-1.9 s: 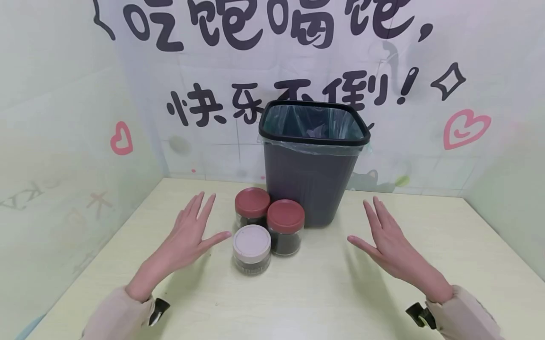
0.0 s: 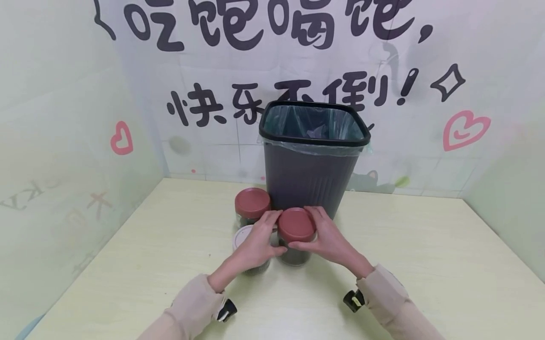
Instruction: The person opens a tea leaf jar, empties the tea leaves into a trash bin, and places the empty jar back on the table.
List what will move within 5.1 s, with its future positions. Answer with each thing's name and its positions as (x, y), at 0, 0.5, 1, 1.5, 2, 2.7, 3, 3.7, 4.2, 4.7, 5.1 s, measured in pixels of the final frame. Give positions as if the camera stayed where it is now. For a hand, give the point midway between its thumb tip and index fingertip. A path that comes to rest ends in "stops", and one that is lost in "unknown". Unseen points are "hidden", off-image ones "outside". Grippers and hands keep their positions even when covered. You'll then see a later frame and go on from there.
clear tea jar: (295, 246) (306, 255) (306, 257) stops
red jar lid: (296, 224) (308, 233) (307, 237) stops
left hand: (278, 229) (291, 244) (300, 247) stops
right hand: (289, 225) (299, 235) (296, 235) stops

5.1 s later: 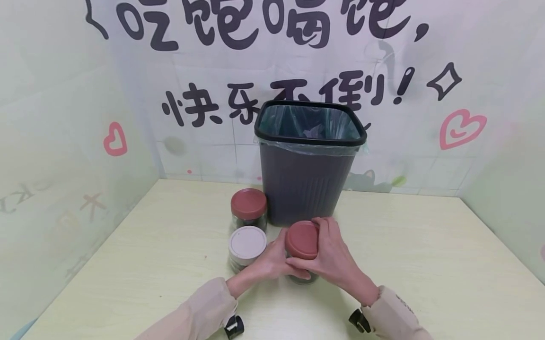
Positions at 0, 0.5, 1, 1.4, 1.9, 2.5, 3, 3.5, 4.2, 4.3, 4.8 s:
clear tea jar: (304, 262) (304, 262) (303, 262) (304, 262) (304, 256) (305, 256) (306, 256) (308, 254) (279, 206) (266, 195) (227, 143)
red jar lid: (304, 239) (304, 239) (304, 237) (304, 238) (325, 227) (342, 236) stops
left hand: (296, 250) (295, 250) (296, 250) (296, 249) (295, 252) (296, 253) (297, 256) (300, 251) (274, 202) (262, 192) (221, 142)
right hand: (292, 240) (293, 239) (293, 238) (295, 237) (315, 226) (333, 237) (334, 238) (339, 223) (360, 165) (363, 155) (349, 130)

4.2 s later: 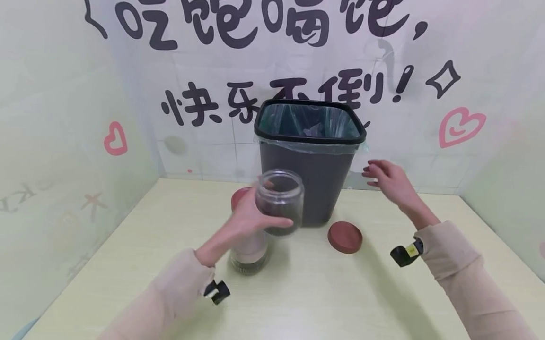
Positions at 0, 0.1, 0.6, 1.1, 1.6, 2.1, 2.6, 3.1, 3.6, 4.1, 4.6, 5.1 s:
clear tea jar: (279, 204) (266, 194) (227, 141) (234, 107) (245, 93) (255, 90) (262, 84) (272, 81) (280, 78) (284, 75) (287, 77) (293, 91)
left hand: (275, 201) (262, 190) (221, 140) (227, 107) (239, 93) (246, 89) (253, 82) (268, 80) (280, 73) (286, 73) (284, 81) (289, 96)
right hand: (360, 164) (363, 153) (348, 128) (342, 126) (344, 131) stops

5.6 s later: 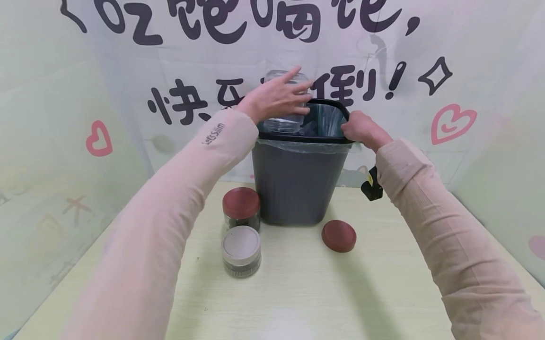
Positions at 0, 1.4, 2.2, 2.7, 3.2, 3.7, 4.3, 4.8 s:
clear tea jar: (285, 101) (285, 98) (283, 89) (276, 77) (258, 74) (232, 85) (206, 132) (238, 190)
left hand: (286, 106) (279, 96) (275, 88) (272, 72) (249, 76) (227, 86) (200, 133) (232, 190)

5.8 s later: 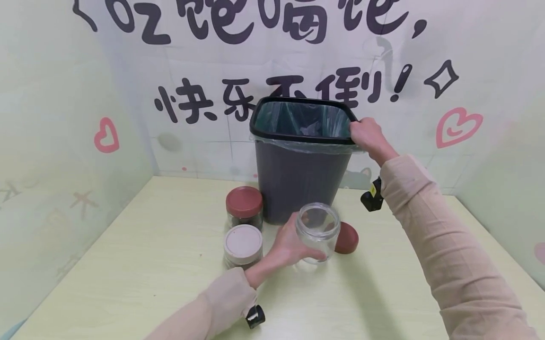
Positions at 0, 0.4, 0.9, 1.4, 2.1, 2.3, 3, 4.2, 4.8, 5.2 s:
clear tea jar: (317, 233) (317, 241) (322, 241) (329, 238) (338, 229) (339, 227) stops
red jar lid: (344, 237) (344, 237) (344, 237) (349, 234) (359, 229) (362, 230) stops
left hand: (309, 234) (308, 241) (312, 241) (316, 241) (323, 234) (325, 232) (327, 232) (236, 205) (226, 243) (234, 248)
right hand: (347, 129) (346, 128) (346, 129) (347, 128) (346, 129) (346, 128) (346, 126) (333, 197) (263, 237) (244, 242)

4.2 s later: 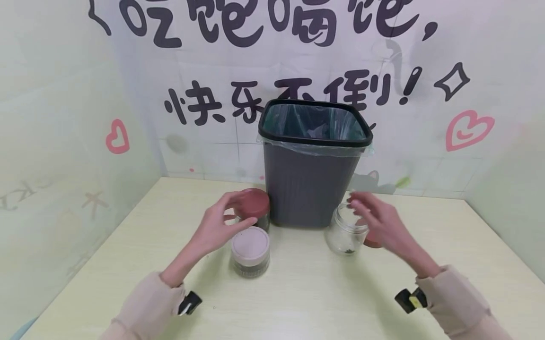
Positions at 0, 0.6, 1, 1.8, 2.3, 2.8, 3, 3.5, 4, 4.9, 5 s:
tea jar with pale pink lid: (250, 252) (250, 252) (250, 251) (277, 255) (294, 254) (297, 253) stops
left hand: (244, 206) (233, 244) (241, 249) (267, 256) (283, 256) (292, 253) stops
right hand: (341, 200) (271, 238) (251, 243) (271, 248) (285, 248) stops

